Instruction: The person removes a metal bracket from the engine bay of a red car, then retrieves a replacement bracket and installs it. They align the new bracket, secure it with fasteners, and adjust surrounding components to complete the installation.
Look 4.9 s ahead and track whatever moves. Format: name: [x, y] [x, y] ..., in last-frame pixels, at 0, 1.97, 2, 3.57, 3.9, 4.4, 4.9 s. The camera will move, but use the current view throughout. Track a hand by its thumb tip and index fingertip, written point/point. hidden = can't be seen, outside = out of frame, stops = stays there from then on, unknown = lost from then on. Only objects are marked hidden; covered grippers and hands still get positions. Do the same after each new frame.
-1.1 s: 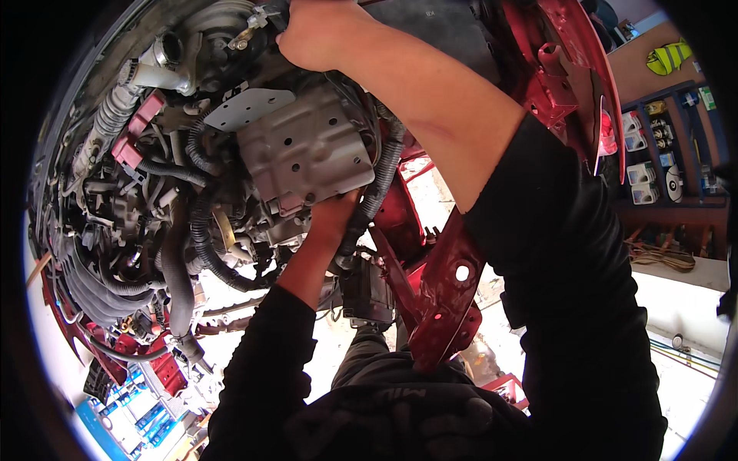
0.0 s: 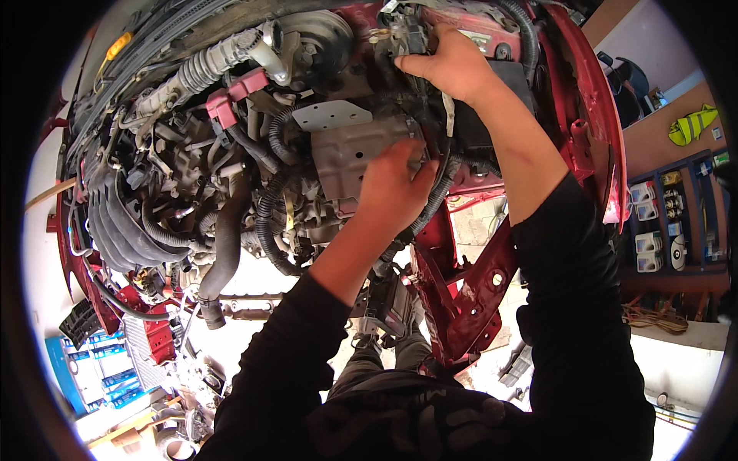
black fuse box with metal bracket: [386, 303] [387, 298] [390, 295] [340, 311] [311, 326] [244, 334] [354, 207]
left hand: [439, 168]/[420, 149] [361, 310]/[342, 287] [364, 308]/[344, 285] [317, 316]/[323, 293] [255, 358]/[294, 320] [147, 397]/[183, 285] outside
right hand: [400, 63]/[423, 43] [443, 76]/[465, 40] [456, 77]/[477, 40] [384, 329]/[357, 322] [373, 361]/[341, 348] [363, 276]/[327, 254] [503, 186]/[502, 157]

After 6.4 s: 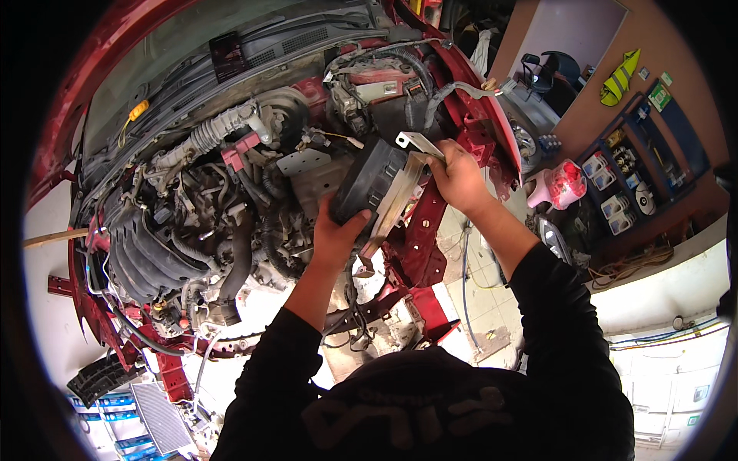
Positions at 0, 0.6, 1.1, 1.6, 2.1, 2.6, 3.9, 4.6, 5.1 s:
black fuse box with metal bracket: [378, 190] [363, 184] [358, 179] [369, 184] [349, 190] [340, 189] [373, 180] [369, 182] [366, 189]
left hand: [363, 210]/[352, 196] [365, 209]/[353, 201] [367, 204]/[348, 197] [376, 211]/[357, 200] [341, 207]/[336, 191] [332, 207]/[330, 192] [370, 210]/[357, 198] [371, 215]/[352, 200] [370, 224]/[357, 209]
right hand: [430, 160]/[434, 151] [463, 190]/[471, 171] [470, 246]/[476, 230] [458, 178]/[459, 158] [429, 153]/[420, 134] [430, 154]/[421, 138] [441, 147]/[437, 135] [440, 155]/[430, 136] [451, 131]/[437, 135]

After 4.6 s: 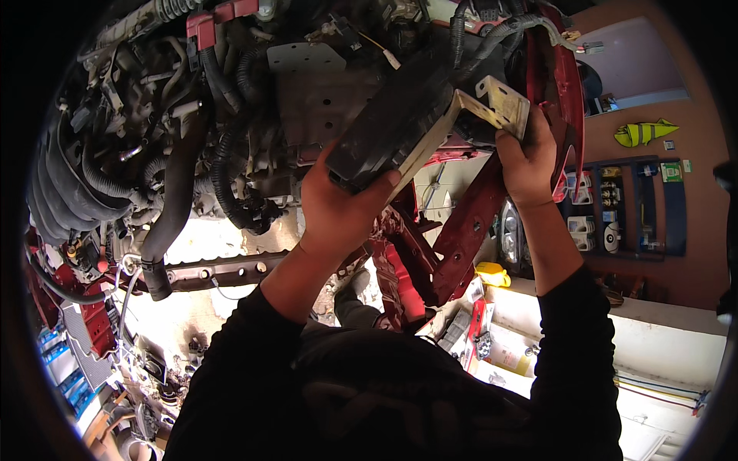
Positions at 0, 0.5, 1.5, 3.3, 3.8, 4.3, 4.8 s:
black fuse box with metal bracket: [401, 124] [397, 135] [344, 157] hidden [341, 160] [358, 148] [375, 137]
left hand: [394, 175]/[369, 141] [387, 187]/[371, 157] [313, 198]/[314, 155] unknown
right hand: [504, 133]/[505, 105] [544, 121]/[515, 110] [526, 120]/[506, 115] [516, 118]/[503, 113] [527, 119]/[514, 106] stops

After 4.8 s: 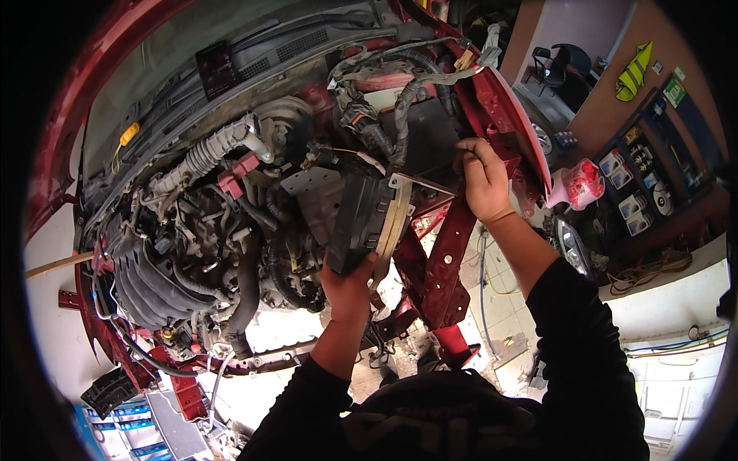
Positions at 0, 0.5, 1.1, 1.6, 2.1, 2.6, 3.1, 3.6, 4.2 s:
black fuse box with metal bracket: [369, 221] [356, 227] [360, 224] [383, 214] [371, 237] [357, 252] [330, 300] [336, 308] [335, 321]
left hand: [371, 253]/[354, 241] [361, 257]/[345, 244] [369, 256]/[348, 243] [387, 250]/[369, 230] [363, 259]/[365, 220] [350, 275]/[354, 234] [298, 258]/[329, 263] [334, 307]/[331, 284] [339, 346]/[338, 325]
right hand: [468, 154]/[458, 148] [512, 190]/[510, 183] [490, 204]/[489, 191] [435, 185]/[437, 172] [415, 261]/[421, 226] [396, 323]/[387, 278] [337, 367]/[334, 335] [336, 394]/[316, 383] [405, 401]/[393, 379]

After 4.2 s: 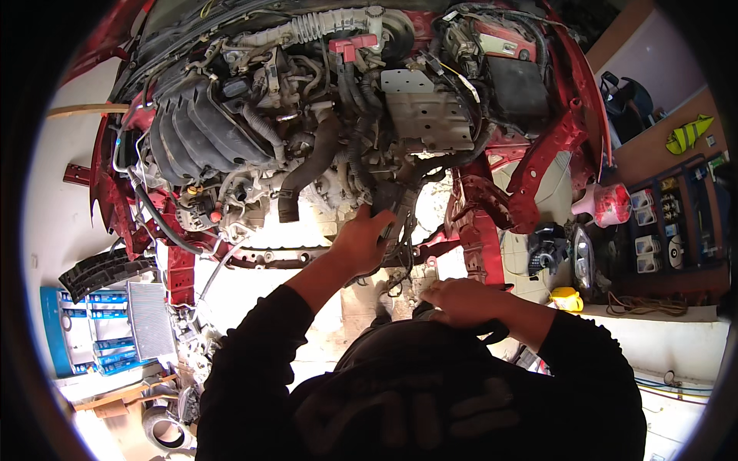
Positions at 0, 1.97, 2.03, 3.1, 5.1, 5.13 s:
black fuse box with metal bracket: [390, 217] [422, 169] [422, 166] [409, 153] [411, 191] [411, 197]
left hand: [384, 244]/[392, 221] [389, 202]/[413, 151] [384, 193]/[412, 148] [344, 238]/[343, 230] [255, 252]/[265, 243] [261, 259]/[271, 249]
right hand: [433, 320]/[425, 296] [497, 163]/[485, 146] [495, 154]/[481, 139] [428, 171]/[437, 131] [438, 192]/[425, 159] [440, 196]/[425, 165]

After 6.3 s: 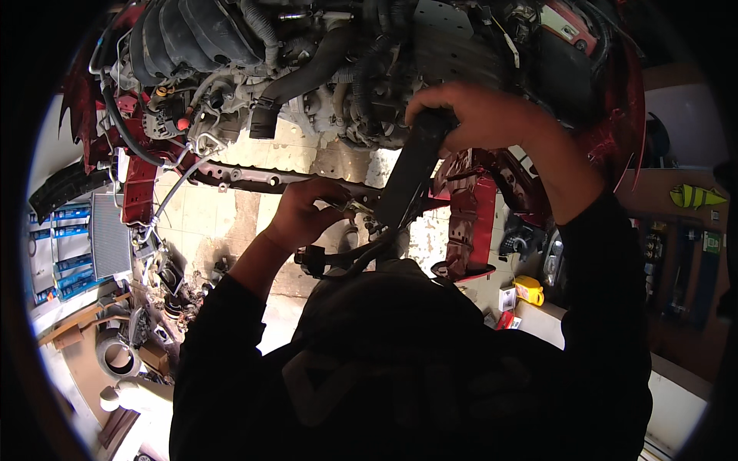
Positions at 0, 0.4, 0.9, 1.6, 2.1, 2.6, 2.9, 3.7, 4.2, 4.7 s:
black fuse box with metal bracket: [413, 169] [426, 147] [475, 170] [575, 115] [550, 96] [536, 69] [512, 55] [501, 51] [474, 54] [464, 47]
black wiring harness bundle: [456, 169] [456, 169] [456, 169] [456, 169] [456, 169] [456, 169] [456, 169] [456, 169] [457, 165] [484, 158]
left hand: [348, 216]/[346, 196] [361, 205]/[347, 186] [411, 242]/[393, 226] [523, 127]/[517, 97] [488, 57]/[484, 33] [446, 31]/[449, 4] [424, 18]/outside [420, 92]/[430, 63] [456, 189]/[449, 170] [479, 209]/[494, 159]
right hand: [445, 152]/[414, 125] [463, 111]/[438, 75] [500, 131]/[487, 95] [569, 98]/[571, 78] [564, 109]/[573, 86] [556, 93]/[563, 86] [556, 89]/[562, 93] [548, 87]/[555, 87] [546, 86]/[555, 96] [543, 82]/[553, 98]

